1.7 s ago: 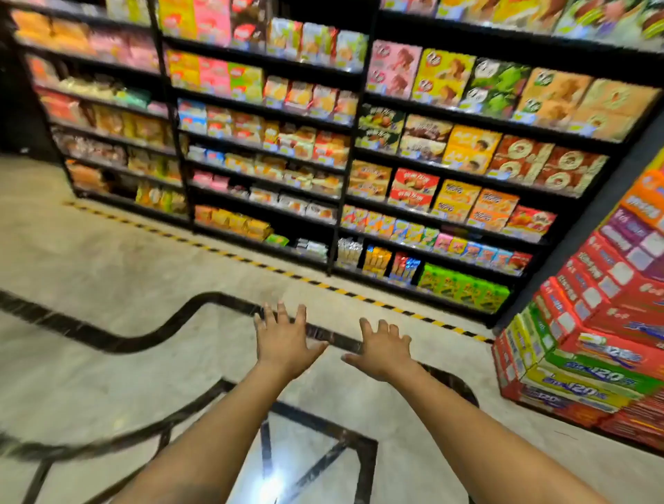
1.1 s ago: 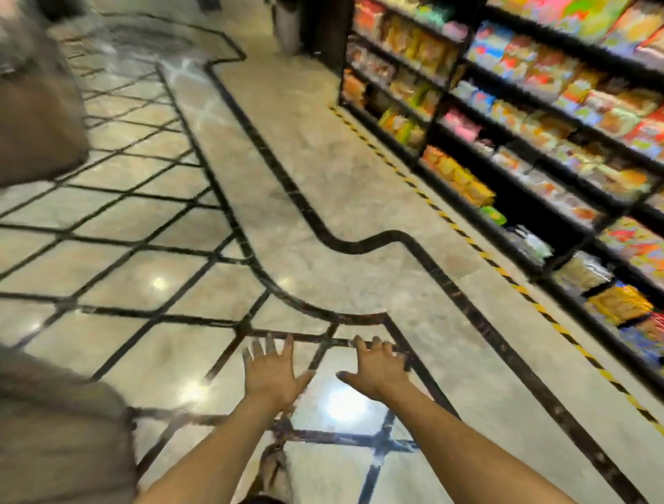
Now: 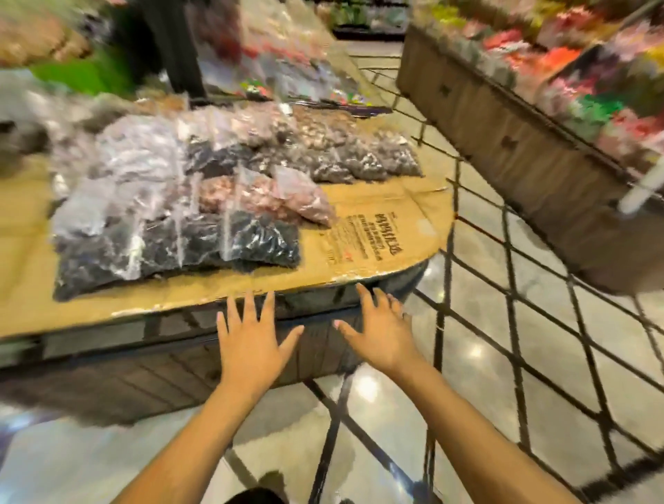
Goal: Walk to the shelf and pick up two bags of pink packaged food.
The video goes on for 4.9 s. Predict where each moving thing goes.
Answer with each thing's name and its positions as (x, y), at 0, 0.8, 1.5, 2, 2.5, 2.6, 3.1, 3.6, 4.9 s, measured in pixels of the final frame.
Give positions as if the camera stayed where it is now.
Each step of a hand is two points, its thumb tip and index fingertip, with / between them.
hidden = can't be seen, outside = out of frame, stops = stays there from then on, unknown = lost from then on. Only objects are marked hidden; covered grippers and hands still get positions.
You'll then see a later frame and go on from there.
clear bag of pink food: (249, 125) (249, 125) (249, 125) (246, 119) (232, 123) (234, 130) (270, 167) (326, 171) (367, 201)
clear bag of pink food: (275, 119) (275, 119) (275, 119) (283, 120) (313, 134) (324, 144) (335, 198) (367, 161) (330, 199)
left hand: (301, 324)/(268, 288) (194, 156)/(166, 139) (243, 119)/(210, 122) (222, 100)/(226, 123) (195, 92)/(205, 102) (192, 99)/(196, 114) (230, 126)/(241, 148) (300, 133)/(310, 155) (313, 184)/(304, 170)
right hand: (337, 317)/(362, 279) (253, 161)/(278, 145) (267, 106)/(292, 105) (271, 108)/(296, 115) (327, 114)/(337, 124) (343, 127)/(342, 134) (351, 190)/(356, 198) (357, 184)/(352, 135) (384, 216)/(371, 172)

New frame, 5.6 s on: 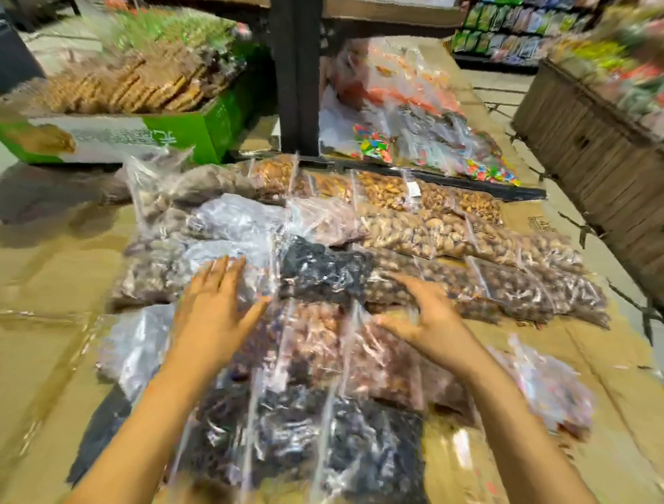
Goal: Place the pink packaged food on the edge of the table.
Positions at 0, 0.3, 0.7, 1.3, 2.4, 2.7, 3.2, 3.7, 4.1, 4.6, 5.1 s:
frosty bag of dark grey dried fruit: (228, 265) (228, 265) (224, 271) (190, 235) (76, 332) (141, 342) (98, 359) outside outside outside (59, 364)
frosty bag of dark grey dried fruit: (239, 219) (239, 219) (239, 219) (239, 219) (239, 219) (239, 219) (200, 242) (4, 295) (53, 351) (70, 346) (70, 346)
left hand: (268, 296)/(237, 266) (211, 269)/(194, 236) (210, 264)/(213, 232) (170, 246)/(143, 228) (85, 253)/(122, 229) (208, 230)/(239, 195) (200, 247)/(212, 219) outside/(69, 268) (52, 335)/(89, 313) outside/(68, 269) outside/(45, 319)
right hand: (375, 319)/(387, 272) (277, 283)/(304, 248) (254, 256)/(270, 262) (240, 232)/(276, 228) outside/(131, 342) (50, 306)/(183, 346) outside/(117, 369) outside outside outside outside/(30, 370)

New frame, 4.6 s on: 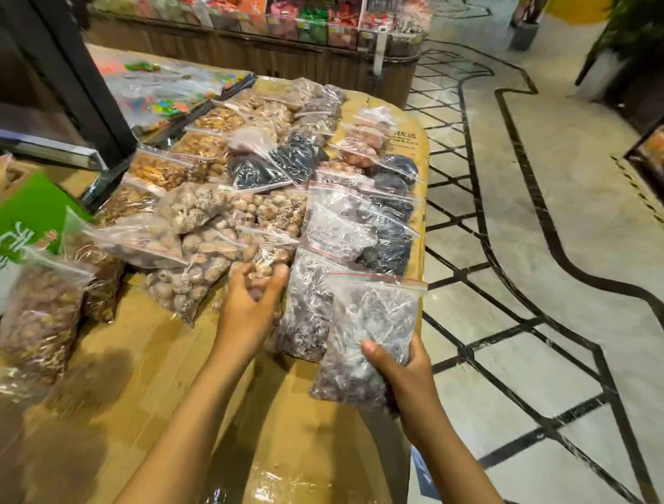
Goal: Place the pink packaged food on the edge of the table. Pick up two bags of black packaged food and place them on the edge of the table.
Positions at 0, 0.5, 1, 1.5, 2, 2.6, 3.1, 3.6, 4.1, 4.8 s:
frosty bag of dark grey dried fruit: (365, 338) (312, 341) (319, 320) stops
clear bag of black dried fruit: (252, 171) (252, 171) (252, 171) (252, 171) (252, 171) (252, 171) (252, 171) (262, 181) (266, 176) (381, 145)
clear bag of black dried fruit: (297, 159) (297, 159) (297, 159) (297, 159) (297, 159) (297, 159) (297, 159) (296, 157) (308, 142) (397, 103)
left hand: (285, 265)/(263, 265) (303, 329)/(286, 320) (287, 362)/(257, 335) (446, 399)/(392, 339) (489, 290)/(438, 255) (371, 144)/(330, 134) (298, 128)/(257, 155) (248, 144)/(249, 180) (264, 149)/(256, 170) (398, 138)/(385, 141)
right hand: (361, 349)/(378, 316) (304, 339)/(329, 328) (329, 376)/(367, 347) (472, 399)/(490, 341) (485, 297)/(492, 257) (379, 149)/(374, 123) (312, 129)/(289, 122) (314, 148)/(279, 148) (324, 148)/(311, 130) (403, 104)/(405, 95)

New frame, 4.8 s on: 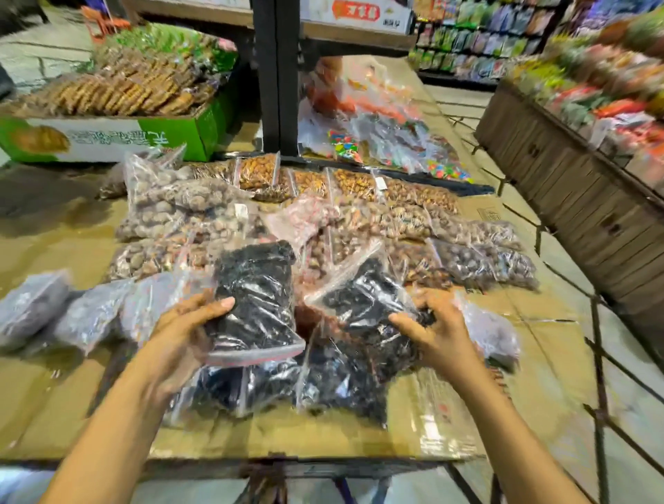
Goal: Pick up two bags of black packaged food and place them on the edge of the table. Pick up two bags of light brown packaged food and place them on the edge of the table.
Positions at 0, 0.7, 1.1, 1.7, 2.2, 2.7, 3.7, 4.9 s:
clear bag of black dried fruit: (255, 301) (338, 493) outside outside outside (81, 389) (54, 390) (54, 390)
clear bag of black dried fruit: (371, 307) (395, 372) (391, 379) (410, 395) stops
left hand: (236, 309)/(242, 297) outside/(338, 483) outside outside outside (49, 440)/(52, 348) outside (140, 194)/(147, 165)
right hand: (383, 319)/(412, 318) (398, 425)/(421, 355) (409, 424)/(415, 357) outside outside/(28, 487) (133, 355)/(199, 326) (34, 341)/(93, 333) (197, 185)/(217, 204)

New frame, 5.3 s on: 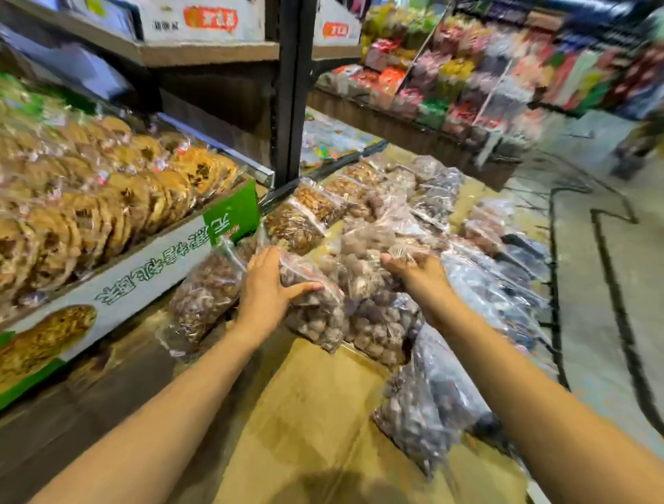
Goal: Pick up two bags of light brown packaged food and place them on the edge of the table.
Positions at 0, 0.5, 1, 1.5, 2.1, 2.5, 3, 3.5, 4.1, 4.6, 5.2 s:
clear bag of light brown round food: (308, 291) (224, 405) (234, 425) (258, 391) (308, 335) (301, 336) (299, 344) (299, 344) (299, 348) (318, 310) (320, 306)
clear bag of light brown round food: (371, 262) (377, 425) (313, 455) (319, 437) (365, 359) (360, 355) (359, 355) (360, 356) (357, 358) (375, 333) (376, 337)
clear bag of light brown round food: (320, 324) (320, 324) (320, 324) (320, 324) (320, 324) (320, 324) (335, 277) (353, 269) (354, 262) stops
left hand: (324, 280)/(290, 265) (249, 338)/(229, 329) (271, 377)/(252, 370) (270, 377)/(256, 346) (319, 327)/(299, 291) (311, 267)/(314, 279) (337, 276)/(324, 281) (358, 260)/(339, 255) (328, 330)/(306, 304) (334, 294)/(314, 270) (339, 282)/(318, 272)
right hand: (379, 254)/(389, 258) (398, 437)/(402, 449) (306, 488)/(331, 485) (311, 448)/(347, 452) (351, 365)/(375, 369) (352, 347)/(397, 357) (352, 339)/(389, 356) (357, 346)/(389, 353) (352, 340)/(391, 362) (366, 323)/(395, 326) (371, 322)/(415, 345)

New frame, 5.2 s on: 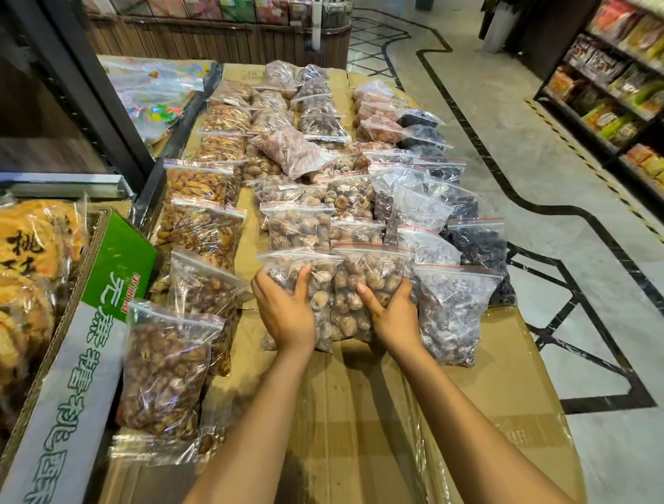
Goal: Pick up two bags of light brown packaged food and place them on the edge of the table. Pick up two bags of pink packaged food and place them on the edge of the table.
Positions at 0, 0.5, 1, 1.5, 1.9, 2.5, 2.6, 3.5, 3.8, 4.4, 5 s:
clear bag of pink food: (294, 152) (294, 152) (294, 152) (294, 152) (294, 152) (294, 152) (294, 152) (294, 152) (294, 152) (297, 161) (394, 94)
clear bag of dark brown nuts: (205, 288) (205, 288) (213, 292) (195, 281) (192, 290) stops
left hand: (308, 266)/(276, 268) (307, 269)/(266, 265) (195, 265)/(162, 251) (141, 255)/(145, 254) (219, 260)/(175, 245) (436, 316)/(374, 311) (462, 318)/(396, 315) (390, 187)/(337, 202) (368, 152)/(317, 152) (358, 155)/(331, 169) (412, 69)/(379, 103)
right hand: (361, 283)/(403, 274) (350, 298)/(398, 286) (327, 298)/(382, 264) (330, 296)/(378, 264) (359, 320)/(403, 281) (535, 318)/(541, 264) (561, 306)/(564, 257) (444, 162)/(439, 138) (374, 140)/(362, 120) (302, 140)/(275, 155) (410, 74)/(367, 86)

